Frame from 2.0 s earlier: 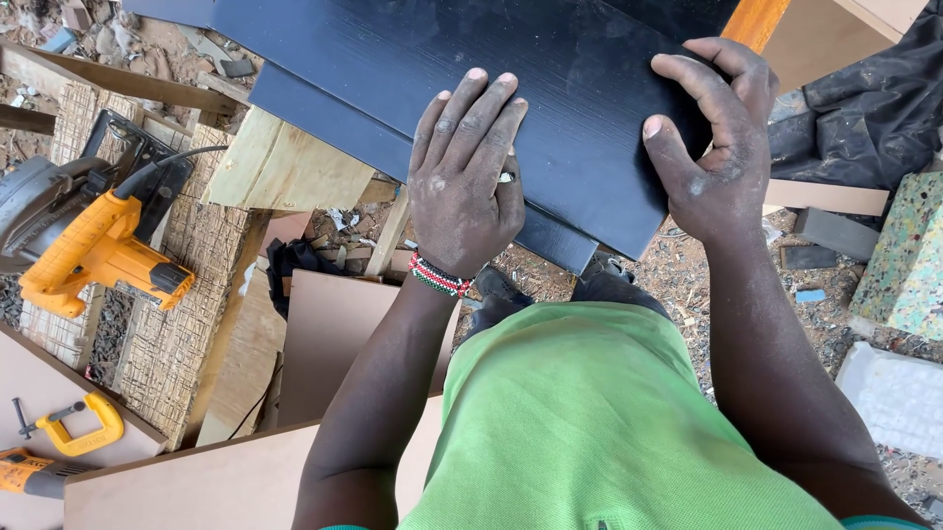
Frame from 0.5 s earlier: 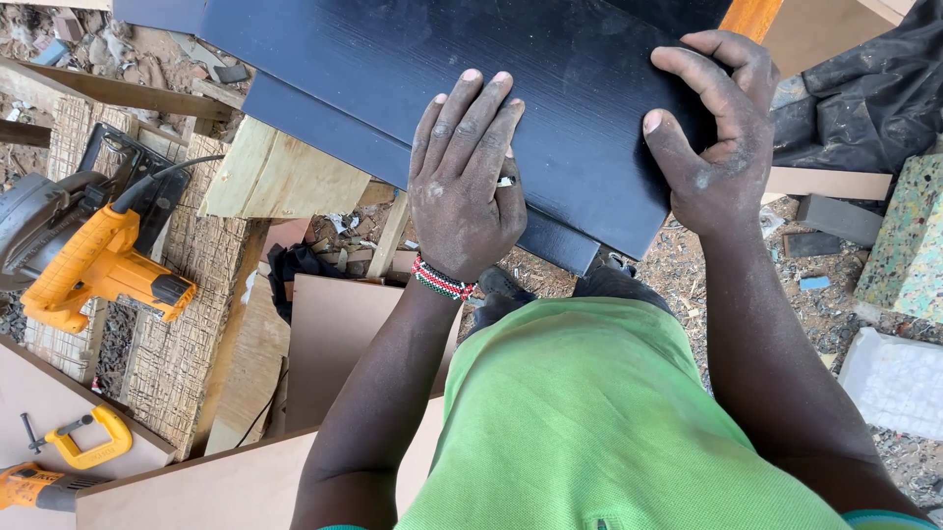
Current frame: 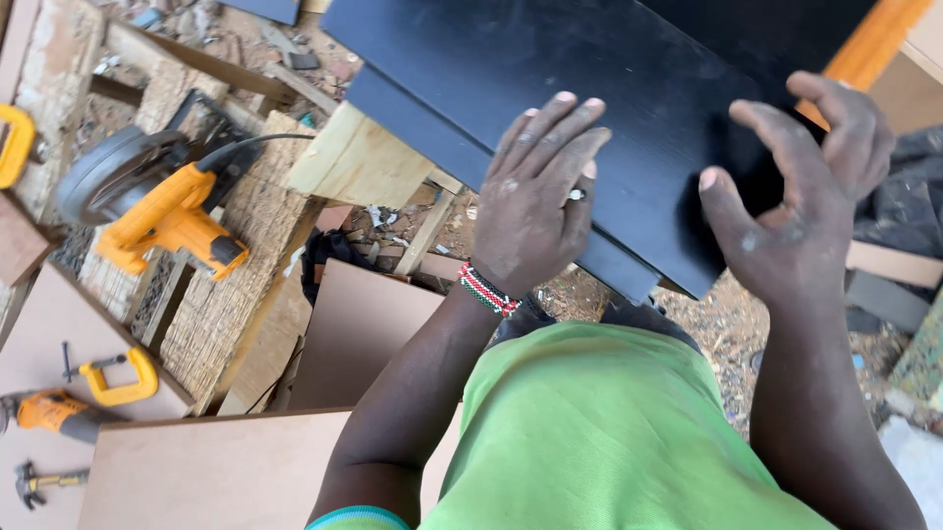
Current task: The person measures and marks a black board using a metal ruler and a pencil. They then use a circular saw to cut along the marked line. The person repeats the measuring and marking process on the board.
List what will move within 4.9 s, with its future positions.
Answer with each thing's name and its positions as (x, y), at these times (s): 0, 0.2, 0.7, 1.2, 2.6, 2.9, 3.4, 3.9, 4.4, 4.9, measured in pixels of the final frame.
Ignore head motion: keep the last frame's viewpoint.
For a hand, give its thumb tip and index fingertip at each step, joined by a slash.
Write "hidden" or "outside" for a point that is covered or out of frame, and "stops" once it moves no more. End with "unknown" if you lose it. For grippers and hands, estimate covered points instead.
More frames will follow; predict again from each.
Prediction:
narrow black board: (567, 81) (570, 70) (531, 57) (489, 90) (487, 31) (526, 47) (527, 51) (543, 55) (554, 68) (571, 91)
short pencil: (576, 194) (548, 170) (605, 76) outside hidden hidden hidden hidden hidden (609, 134)
left hand: (585, 171)/(609, 130) (576, 147)/(588, 99) (600, 177)/(594, 105) (633, 196)/(601, 121) (637, 194)/(611, 141) (630, 195)/(615, 140) (623, 188)/(634, 175) (622, 198)/(628, 167) (623, 193)/(621, 178) (541, 97)/(567, 72)
right hand: (706, 171)/(734, 116) (592, 227)/(585, 185) (623, 95)/(651, 79) (329, 13)/(311, 6) (407, 119)/(431, 124) (353, 78)/(350, 76) (478, 151)/(486, 165) (446, 135)/(450, 148) (579, 166)/(576, 129) (588, 126)/(600, 95)

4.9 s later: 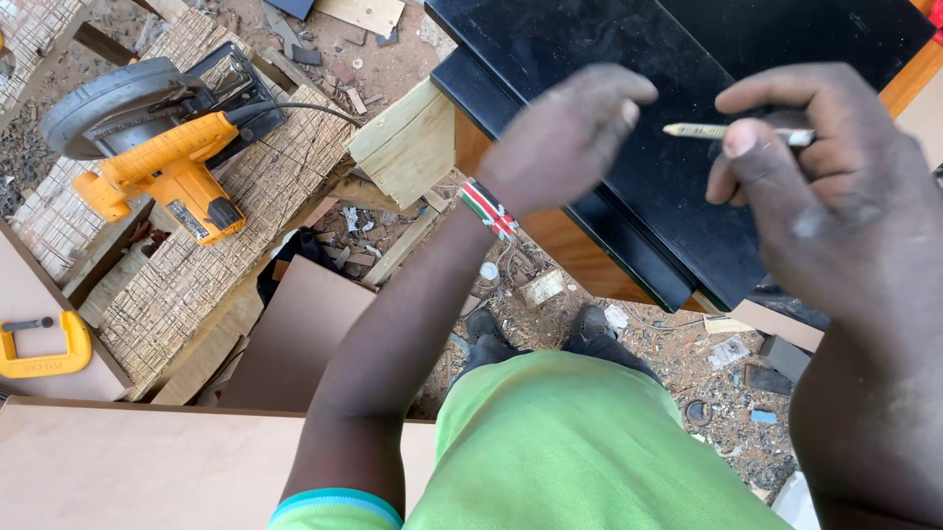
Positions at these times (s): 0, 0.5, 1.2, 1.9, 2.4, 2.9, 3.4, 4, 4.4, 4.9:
narrow black board: (656, 110) (648, 107) (649, 130) (643, 111) (627, 118) (625, 118) (609, 91) (617, 90) (609, 73) (631, 83)
short pencil: (737, 134) hidden hidden hidden hidden (699, 256) hidden hidden hidden hidden
left hand: (631, 110)/(651, 95) (533, 102)/(585, 87) (542, 110)/(585, 95) (532, 131)/(589, 93) (502, 125)/(550, 46) (625, 191)/(605, 132) (660, 280)/(692, 251) (666, 267)/(696, 231) (663, 270)/(698, 231) (657, 266)/(699, 229)
right hand: (728, 122)/(728, 103) (576, 175)/(572, 177) (751, 356)/(723, 327) (628, 235)/(594, 208) (607, 198)/(591, 195) (720, 275)/(695, 242) (559, 159)/(544, 154) (468, 59)/(464, 63) (535, 122)/(533, 130) (521, 94)/(511, 93)

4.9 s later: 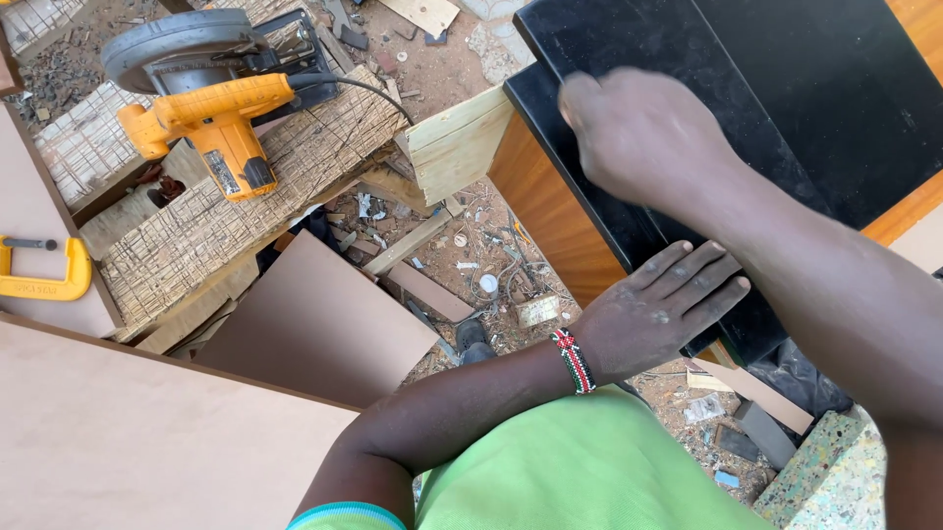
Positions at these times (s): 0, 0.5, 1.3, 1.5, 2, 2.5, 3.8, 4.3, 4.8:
narrow black board: (707, 132) (702, 136) (817, 145) (857, 131) (874, 138) (889, 149) hidden hidden outside
large black board: (810, 96) (810, 96) (810, 96) (810, 96) (810, 96) (723, 112) (731, 107) (745, 105) (754, 108)
left hand: (695, 312)/(746, 284) (704, 368)/(760, 295) (839, 311)/(830, 212) (894, 308)/(891, 209) (909, 325)/outside (720, 260)/(677, 229) (709, 236)/(623, 217) (717, 236)/(621, 220) (698, 251)/(613, 228)
right hand: (606, 121)/(594, 118) (755, 217)/(712, 192) (870, 244)/(919, 148) (928, 232)/outside outside outside unknown

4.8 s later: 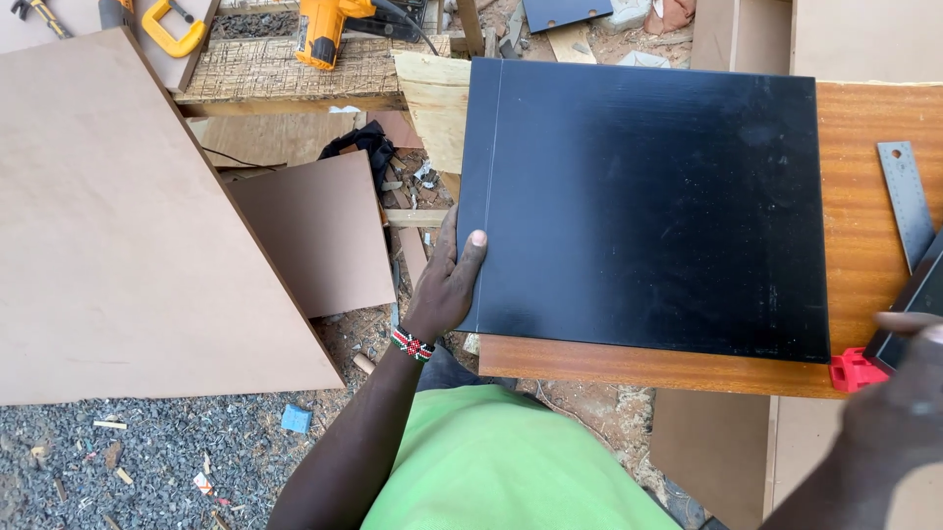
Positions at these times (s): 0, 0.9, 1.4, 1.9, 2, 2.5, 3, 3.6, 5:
narrow black board: (917, 294) (917, 294) (917, 294) (917, 294) (917, 294) (917, 294) outside outside hidden
large black board: (644, 206) (637, 199) (639, 194) (640, 192) (640, 191) (639, 193) (623, 210) (638, 202) (638, 202)
short pencil: hidden (596, 295) (593, 295) (595, 297) (590, 303) (663, 300) hidden hidden hidden
metal square ruler with red handle: (912, 221) (912, 221) (912, 221) (912, 221) (912, 221) (912, 221) (912, 221) (912, 221) (702, 283)
left hand: (478, 236)/(459, 201) (463, 241)/(465, 216) (463, 236)/(471, 210) (458, 234)/(468, 210) (454, 238)/(464, 213) (460, 238)/(465, 213) (471, 239)/(475, 217) (645, 274)/(649, 225) (699, 431)/(712, 367)

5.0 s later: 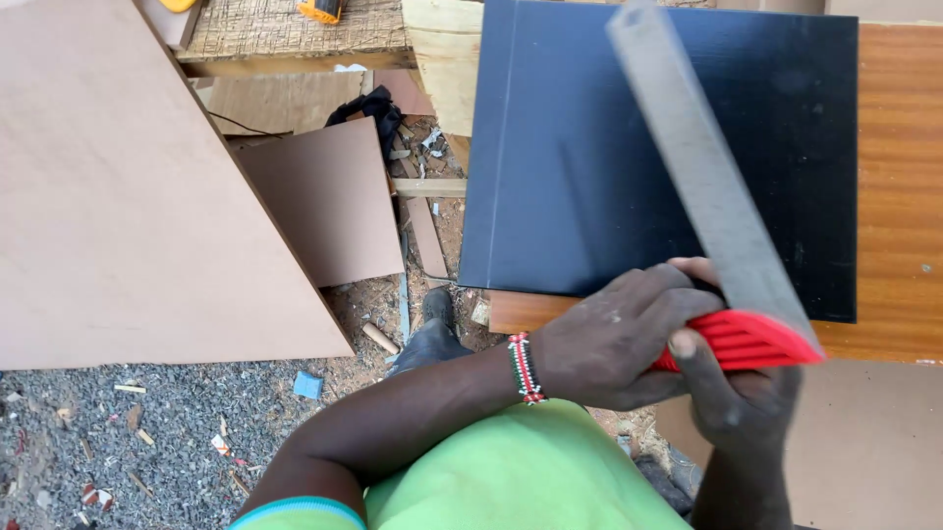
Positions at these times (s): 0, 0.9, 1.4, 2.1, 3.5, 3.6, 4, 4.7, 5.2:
short pencil: hidden (548, 289) (558, 288) (546, 294) (542, 294) (541, 293) (542, 290) (512, 302) (497, 300)
metal square ruler with red handle: (715, 199) (505, 202) (514, 194) (509, 195) (507, 189) (506, 188) (508, 188) (512, 188) (510, 179)
left hand: (704, 374)/(721, 310) (467, 349)/(497, 228) (492, 341)/(511, 225) (489, 330)/(505, 219) (488, 326)/(500, 217) stops
right hand: (681, 336)/(685, 271) (532, 334)/(518, 271) (535, 323)/(521, 270) (532, 322)/(516, 268) (528, 318)/(509, 265) (528, 318)/(509, 264) (526, 318)/(511, 264) (498, 284)/(488, 269) (481, 290)/(484, 283)

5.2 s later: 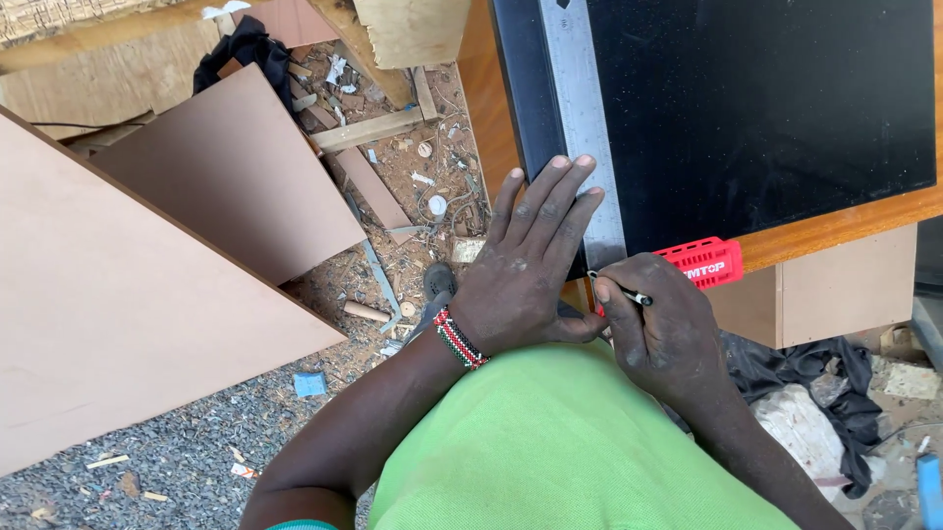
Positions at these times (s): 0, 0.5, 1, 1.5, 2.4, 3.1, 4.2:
short pencil: (625, 291) (628, 278) (629, 268) (630, 267) (631, 256) (630, 251) (626, 238)
left hand: (609, 313)/(603, 188) (616, 311)/(597, 190) (624, 313)/(597, 192) (623, 314)/(598, 193) (630, 324)/(598, 193) (620, 308)/(601, 194) (620, 310)/(601, 194)
right hand: (601, 285)/(595, 272) (605, 276)/(602, 277) (613, 269)/(607, 268) (614, 268)/(608, 270) (614, 256)/(608, 272) (608, 258)/(602, 262) (603, 246)/(601, 262)

